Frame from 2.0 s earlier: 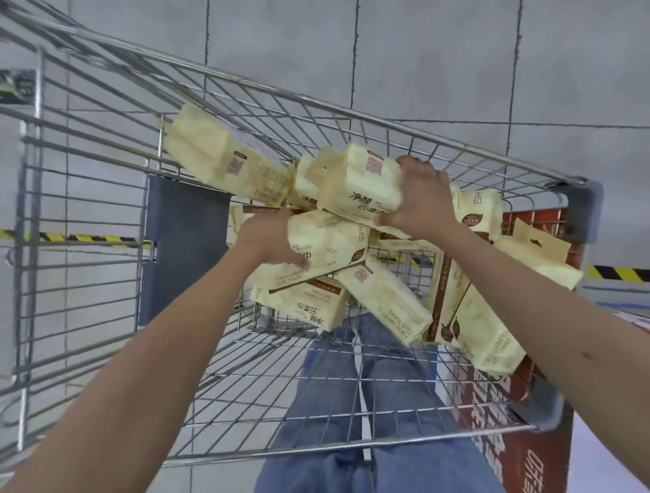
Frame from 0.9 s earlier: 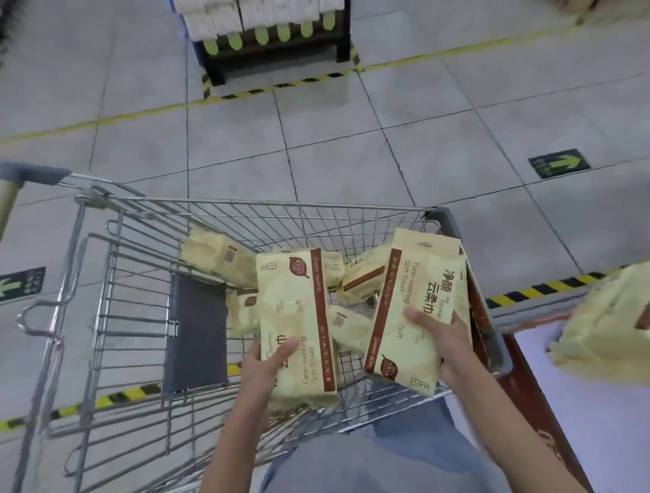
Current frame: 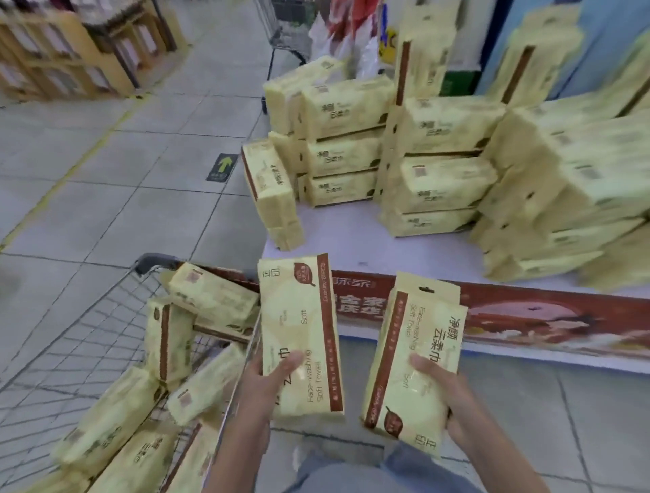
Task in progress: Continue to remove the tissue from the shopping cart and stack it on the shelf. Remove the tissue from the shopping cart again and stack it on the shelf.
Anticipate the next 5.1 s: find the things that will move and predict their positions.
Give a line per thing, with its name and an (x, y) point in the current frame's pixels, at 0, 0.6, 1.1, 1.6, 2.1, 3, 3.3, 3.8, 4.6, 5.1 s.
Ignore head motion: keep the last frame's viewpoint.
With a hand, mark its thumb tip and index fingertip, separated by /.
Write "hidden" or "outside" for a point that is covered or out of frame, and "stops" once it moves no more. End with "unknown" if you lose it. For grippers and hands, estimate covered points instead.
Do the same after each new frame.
yellow tissue pack: (301, 335) (386, 333) (370, 260) (360, 242) (366, 253) (416, 261) (427, 263) (436, 258) (432, 241) (432, 241)
yellow tissue pack: (416, 361) (509, 329) (478, 148) (454, 148) (453, 148) (453, 148) (453, 148) (453, 148) (453, 148) hidden
left hand: (305, 358)/(288, 343) (426, 349)/(397, 338) (398, 255)/(379, 258) (386, 225)/(368, 236) (393, 239)/(368, 244) (413, 231)/(372, 221) (405, 242)/(407, 242) (412, 237)/(403, 247) (408, 366)/(388, 368) outside
right hand: (404, 368)/(406, 352) (508, 333)/(500, 320) (472, 165)/(494, 139) (446, 172)/(439, 118) (442, 168)/(447, 147) (447, 230)/(449, 240) (460, 237)/(460, 246) (460, 239)/(454, 250) (436, 327)/(423, 318) (367, 397)/(347, 387)

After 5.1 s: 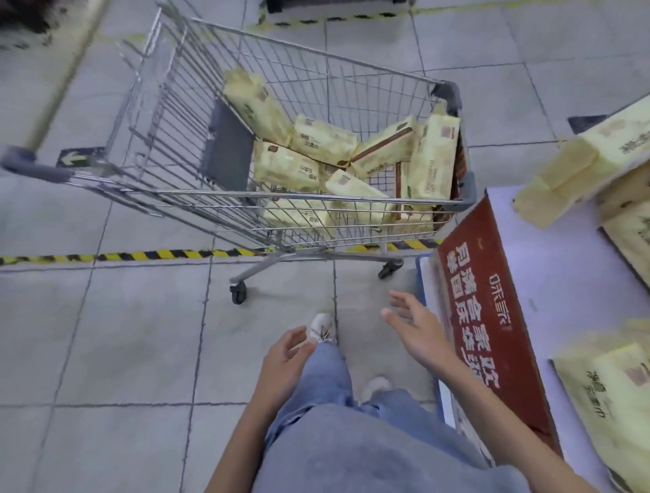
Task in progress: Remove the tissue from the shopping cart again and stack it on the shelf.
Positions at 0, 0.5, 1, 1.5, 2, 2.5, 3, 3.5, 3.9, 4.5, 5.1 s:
yellow tissue pack: (287, 168) (287, 168) (287, 168) (287, 168) (286, 166) (286, 159) (266, 133) (260, 134) (257, 120) (393, 189) (442, 335)
yellow tissue pack: (325, 140) (325, 140) (325, 140) (319, 144) (325, 149) (323, 145) (326, 122) (343, 139) (362, 145) (433, 343) outside
left hand: (312, 341)/(311, 329) (270, 202)/(271, 192) (272, 126)/(275, 129) (276, 153)/(270, 176) (284, 165)/(274, 176) (280, 155)/(265, 173) (257, 127)/(239, 143) (246, 122)/(233, 133) (232, 103)/(239, 111) (377, 157)/(390, 157) (440, 306)/(444, 299)
right hand: (382, 309)/(386, 290) (336, 217)/(340, 203) (324, 106)/(330, 99) (316, 137)/(324, 125) (314, 152)/(325, 127) (317, 147)/(327, 128) (320, 124)/(338, 104) (327, 137)/(356, 119) (339, 138)/(383, 131) (420, 329)/(457, 357) outside

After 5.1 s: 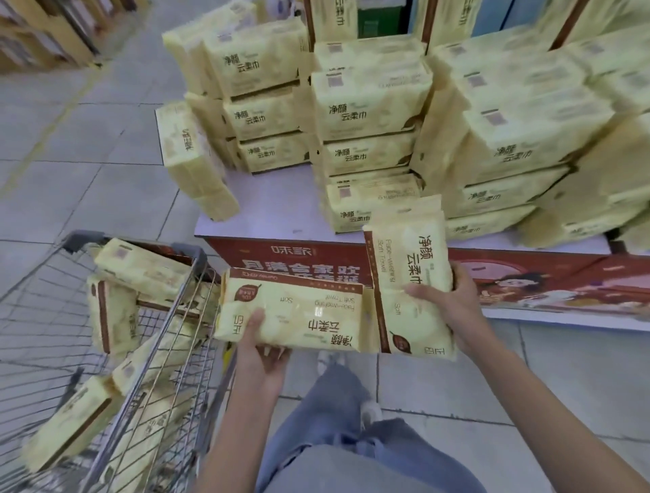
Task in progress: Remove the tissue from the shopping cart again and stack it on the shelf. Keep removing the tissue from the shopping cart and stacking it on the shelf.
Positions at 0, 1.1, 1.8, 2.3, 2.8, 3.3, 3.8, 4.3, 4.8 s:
yellow tissue pack: (295, 313) (288, 214) (331, 116) (366, 123) (381, 143) (381, 143) (367, 142) stops
yellow tissue pack: (410, 280) (374, 171) (378, 187) stops
left hand: (265, 311)/(264, 304) (259, 193)/(252, 197) (367, 84)/(323, 44) (324, 67)/(285, 68) (353, 136)/(327, 123) (354, 139)/(325, 128) (346, 247)/(327, 244) (327, 437)/(311, 439) outside
right hand: (401, 292)/(427, 266) (370, 201)/(370, 147) (362, 3)/(367, 45) (404, 77)/(409, 93) (420, 115)/(420, 135) (398, 145)/(402, 154) (388, 236)/(384, 226) (342, 346)/(328, 329) (186, 419)/(180, 403)

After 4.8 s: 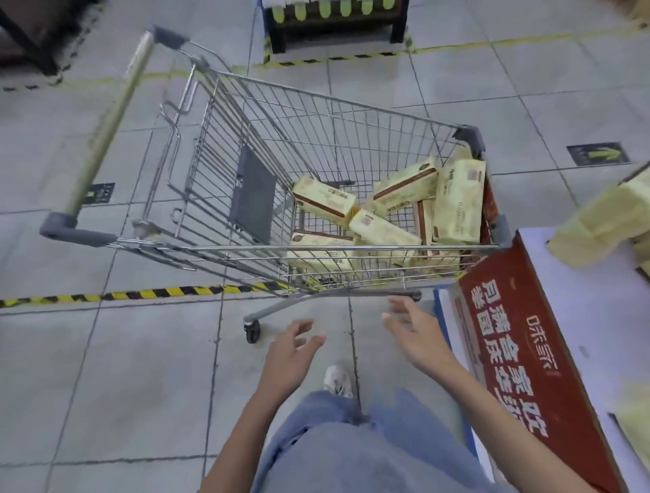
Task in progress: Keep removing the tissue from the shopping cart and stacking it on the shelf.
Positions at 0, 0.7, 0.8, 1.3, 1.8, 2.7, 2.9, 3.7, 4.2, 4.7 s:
yellow tissue pack: (323, 253) (323, 253) (323, 253) (323, 253) (322, 247) (312, 195) (308, 190) (382, 163) (551, 291) outside
yellow tissue pack: (325, 199) (325, 199) (325, 199) (325, 199) (317, 196) (365, 169) (386, 163) (475, 301) (541, 477) (596, 431)
left hand: (321, 334)/(315, 321) (315, 192)/(307, 197) (314, 191)/(306, 199) (313, 246)/(311, 251) (316, 235)/(319, 252) (301, 184)/(303, 199) (297, 178)/(299, 192) (378, 134)/(389, 151) (564, 255)/(555, 266) outside
right hand: (382, 313)/(386, 299) (359, 178)/(360, 169) (350, 166)/(352, 161) (325, 201)/(337, 190) (325, 216)/(332, 190) (364, 170)/(381, 164) (385, 161)/(396, 166) (470, 310)/(482, 307) (542, 490)/(538, 468) (603, 452)/(550, 406)

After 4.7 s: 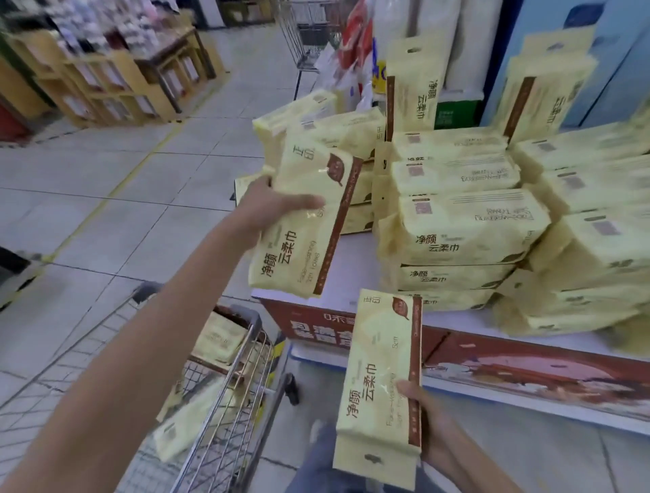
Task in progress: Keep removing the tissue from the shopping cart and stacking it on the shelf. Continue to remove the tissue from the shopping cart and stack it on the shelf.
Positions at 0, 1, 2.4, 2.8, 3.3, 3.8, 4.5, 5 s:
yellow tissue pack: (303, 217) (329, 202) (332, 245) stops
yellow tissue pack: (383, 381) (337, 308) (335, 247) (321, 202) (344, 209) (340, 211) (335, 214) (335, 214)
left hand: (323, 205)/(304, 192) (351, 214)/(340, 175) (331, 227)/(327, 218) (319, 197)/(316, 163) (331, 218)/(334, 177) (323, 216)/(317, 194) (263, 390)/(248, 378) (156, 443)/(141, 444)
right hand: (389, 406)/(369, 386) (328, 302)/(335, 304) (325, 233)/(318, 235) (345, 175)/(332, 192) (347, 183)/(344, 202) (337, 218)/(344, 225) (318, 344)/(315, 326) (222, 368)/(215, 349)

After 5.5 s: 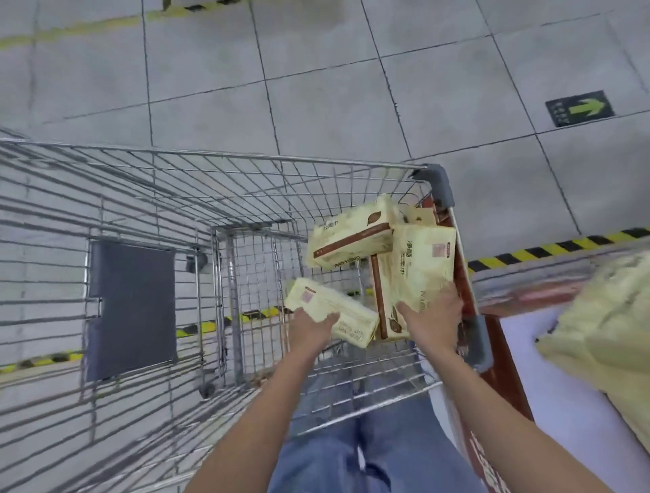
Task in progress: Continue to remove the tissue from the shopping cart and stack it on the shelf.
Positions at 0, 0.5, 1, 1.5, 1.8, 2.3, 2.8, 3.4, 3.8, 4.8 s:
yellow tissue pack: (332, 311) (329, 313) (319, 313) (305, 303) (309, 296) (331, 310) (576, 418) outside outside outside
yellow tissue pack: (421, 269) (424, 261) (425, 264) (426, 260) (454, 262) (537, 415) outside outside outside outside
left hand: (336, 313)/(320, 312) (340, 286)/(304, 322) (333, 297)/(300, 317) (318, 296)/(284, 302) (319, 293)/(287, 286) (336, 338)/(317, 271) outside/(566, 355) outside outside outside
right hand: (396, 302)/(444, 283) (390, 288)/(448, 286) (394, 290)/(445, 285) (401, 291)/(445, 265) (424, 296)/(475, 264) (480, 475)/(558, 424) outside outside outside outside

